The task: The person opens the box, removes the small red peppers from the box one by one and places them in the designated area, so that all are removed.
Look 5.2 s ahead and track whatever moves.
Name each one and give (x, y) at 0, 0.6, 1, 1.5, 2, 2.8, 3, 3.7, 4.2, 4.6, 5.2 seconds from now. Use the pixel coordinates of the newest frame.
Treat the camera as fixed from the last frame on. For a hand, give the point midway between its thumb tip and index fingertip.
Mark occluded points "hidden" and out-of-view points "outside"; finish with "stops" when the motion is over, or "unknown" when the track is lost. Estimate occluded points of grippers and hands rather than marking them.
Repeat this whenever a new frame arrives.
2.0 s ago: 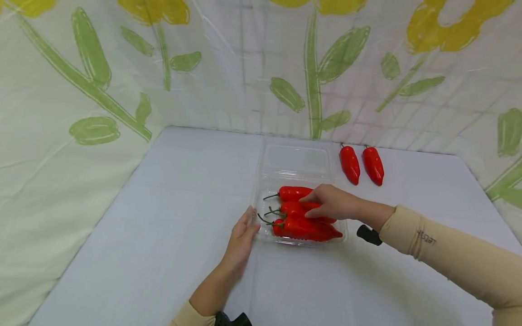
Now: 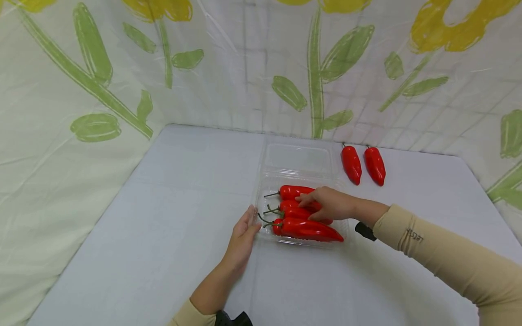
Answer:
red pepper: (303, 212) (303, 212) (303, 212) (303, 209) (302, 206) (304, 202) (306, 197) (317, 192) (338, 185) (358, 175) (376, 171)
right hand: (299, 215) (297, 216) (297, 216) (298, 209) (295, 207) (297, 204) (301, 200) (316, 193) (339, 184) (360, 175) (377, 168)

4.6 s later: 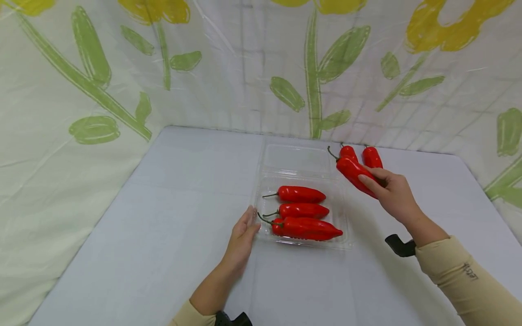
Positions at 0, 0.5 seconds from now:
red pepper: (356, 175) (374, 170)
right hand: (358, 174) (375, 167)

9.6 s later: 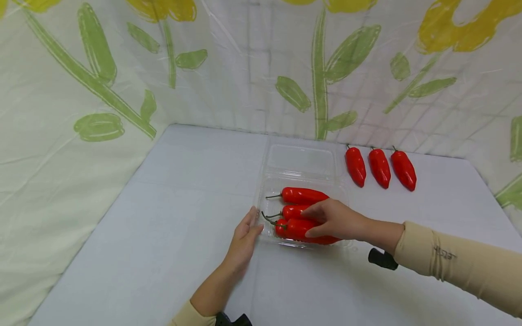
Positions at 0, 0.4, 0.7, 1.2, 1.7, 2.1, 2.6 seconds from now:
long red pepper: (313, 232) (312, 231) (312, 232) (312, 232) (310, 227) (312, 216) (328, 204)
right hand: (300, 224) (296, 228) (297, 232) (296, 233) (295, 225) (299, 210) (316, 199)

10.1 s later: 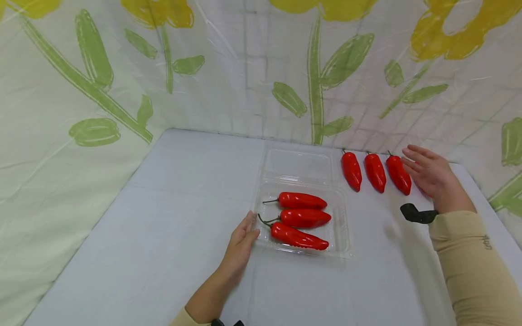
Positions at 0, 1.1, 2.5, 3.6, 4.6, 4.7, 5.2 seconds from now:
right hand: (404, 144) (355, 160) (293, 216) (285, 237) (284, 240) (284, 239) (283, 233)

